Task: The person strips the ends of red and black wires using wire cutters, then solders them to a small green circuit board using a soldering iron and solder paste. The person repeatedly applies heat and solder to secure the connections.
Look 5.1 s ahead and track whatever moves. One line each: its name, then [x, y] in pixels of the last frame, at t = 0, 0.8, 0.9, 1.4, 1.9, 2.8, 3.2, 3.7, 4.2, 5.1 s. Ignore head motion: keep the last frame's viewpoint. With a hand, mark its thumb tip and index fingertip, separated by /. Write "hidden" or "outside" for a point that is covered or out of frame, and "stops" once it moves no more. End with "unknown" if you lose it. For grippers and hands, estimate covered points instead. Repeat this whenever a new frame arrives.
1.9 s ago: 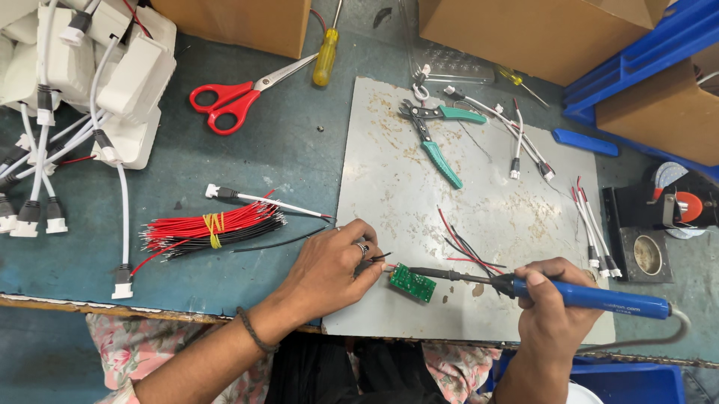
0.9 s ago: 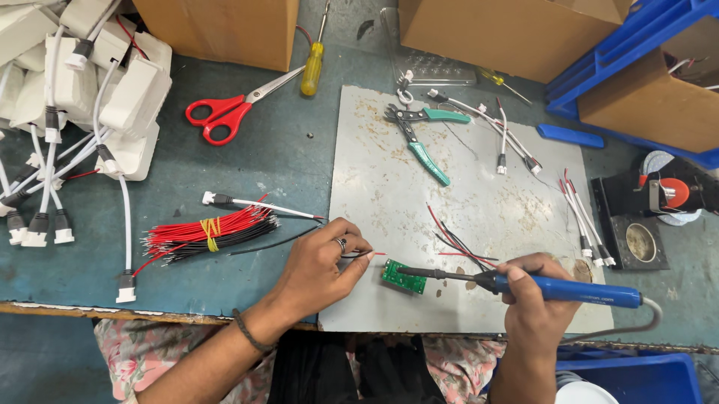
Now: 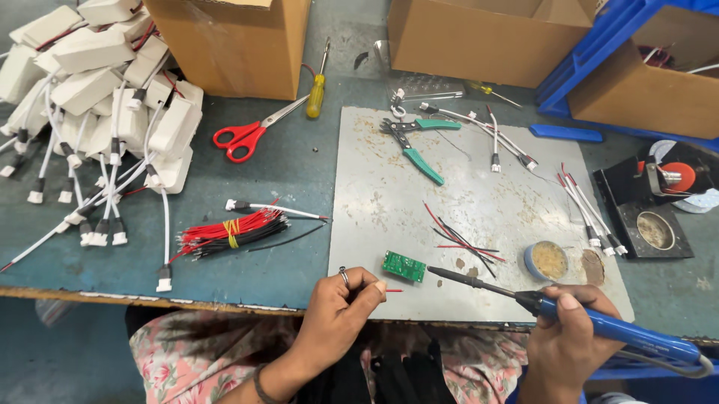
blue soldering iron: [559, 311] [542, 296] [534, 288] [529, 272] [522, 269] [502, 263] [499, 260] [511, 263] [497, 258] [497, 256]
short red wire: [381, 292] [358, 257] [356, 231] [367, 230] [372, 241] [367, 244] stops
short black wire: [355, 295] [358, 250] [358, 245] [360, 223] [363, 235] stops
left hand: [381, 286]/[379, 303] [362, 260]/[357, 263] [361, 236]/[356, 236] [369, 234]/[369, 234] [367, 244]/[367, 243] [365, 249]/[365, 247] stops
right hand: [570, 299]/[560, 301] [548, 286]/[539, 286] [541, 282]/[532, 280] [537, 267]/[533, 268] [529, 264]/[523, 267] [504, 256]/[500, 257] [502, 251]/[497, 256] [515, 256]/[512, 254] [500, 248]/[496, 254] [500, 249]/[495, 251]

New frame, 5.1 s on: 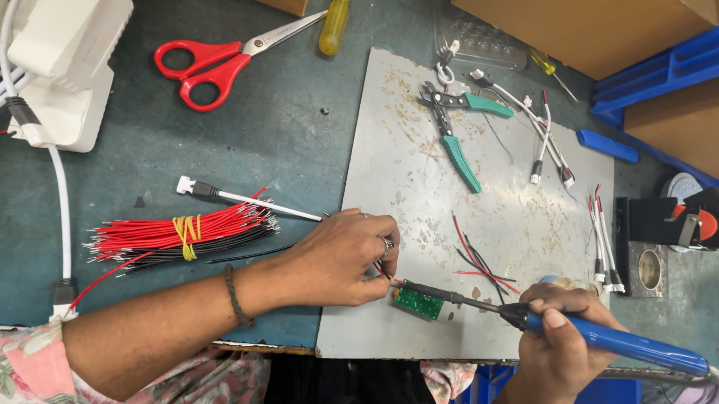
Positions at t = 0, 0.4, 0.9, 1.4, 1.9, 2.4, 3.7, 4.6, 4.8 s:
blue soldering iron: [546, 323] [564, 325] [549, 321] [551, 316] [551, 316] [553, 316] [548, 317] [536, 343] [533, 342]
short red wire: [384, 277] [385, 277] [385, 275] [384, 276] [384, 276] [384, 276] [388, 245] [382, 247] [381, 248]
short black wire: [381, 268] [381, 268] [382, 268] [380, 268] [381, 269] [380, 268] [375, 243] stops
left hand: [381, 285]/[379, 277] [380, 285]/[378, 277] [380, 285]/[378, 277] [379, 285]/[376, 277] [380, 285]/[377, 277] [380, 284]/[377, 276] [394, 254]/[389, 248] [387, 255]/[385, 246] [385, 254]/[384, 249]
right hand: [556, 319]/[542, 312] [572, 323]/[560, 318] [560, 315]/[549, 313] [564, 312]/[550, 306] [562, 314]/[550, 307] [564, 315]/[551, 306] [560, 314]/[547, 308] [545, 335]/[554, 332] [536, 339]/[544, 333]

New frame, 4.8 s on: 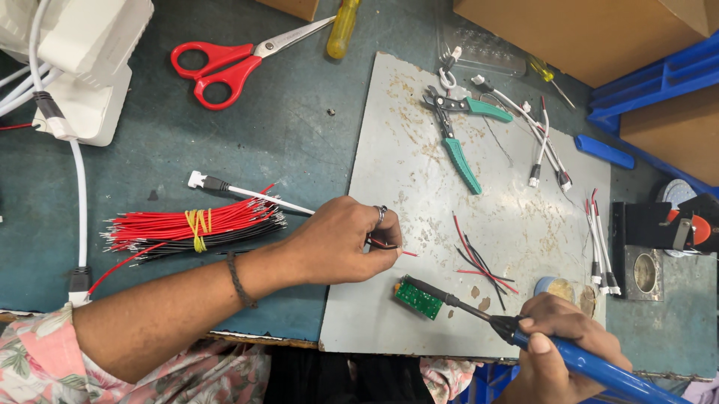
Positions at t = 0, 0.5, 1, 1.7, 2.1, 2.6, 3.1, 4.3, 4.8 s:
blue soldering iron: [535, 341] [547, 343] [543, 334] [563, 330] [561, 333] [589, 370] outside [604, 400] [549, 331]
short red wire: [385, 247] [382, 246] [393, 228] [354, 205] [366, 219] [366, 219] [366, 219] [366, 219] [394, 226]
short black wire: [376, 244] [378, 239] [385, 226] [396, 241] [384, 260] [356, 210] [350, 191] [351, 182] [348, 176]
left hand: [390, 252]/[389, 247] [385, 252]/[382, 246] [394, 249]/[401, 239] [396, 263]/[410, 233] [395, 270]/[390, 265] [384, 226]/[391, 220] [412, 220]/[426, 203] [390, 213]/[390, 200] [402, 233]/[402, 227]
right hand: [538, 337]/[545, 332] [555, 338]/[552, 336] [556, 328]/[562, 322] [573, 329]/[560, 322] [573, 328]/[563, 321] [606, 372]/[590, 363] outside outside/[611, 398] [570, 339]/[551, 323]

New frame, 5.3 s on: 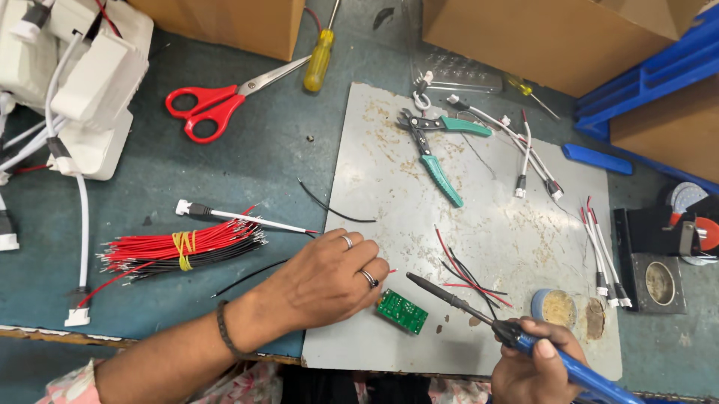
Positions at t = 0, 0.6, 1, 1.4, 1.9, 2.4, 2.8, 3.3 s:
blue soldering iron: [528, 347] [502, 365] [501, 363] [509, 362] [521, 365] [538, 343] [529, 340] [525, 341]
left hand: [378, 284]/[371, 275] [375, 291]/[368, 279] [373, 288]/[368, 277] [363, 278]/[374, 271] stops
right hand: [547, 348]/[533, 338] [512, 362]/[508, 340] [512, 360]/[508, 346] [521, 359]/[515, 346] [532, 362]/[527, 350] [553, 341]/[538, 331] [542, 340]/[529, 329] [539, 342]/[526, 329]

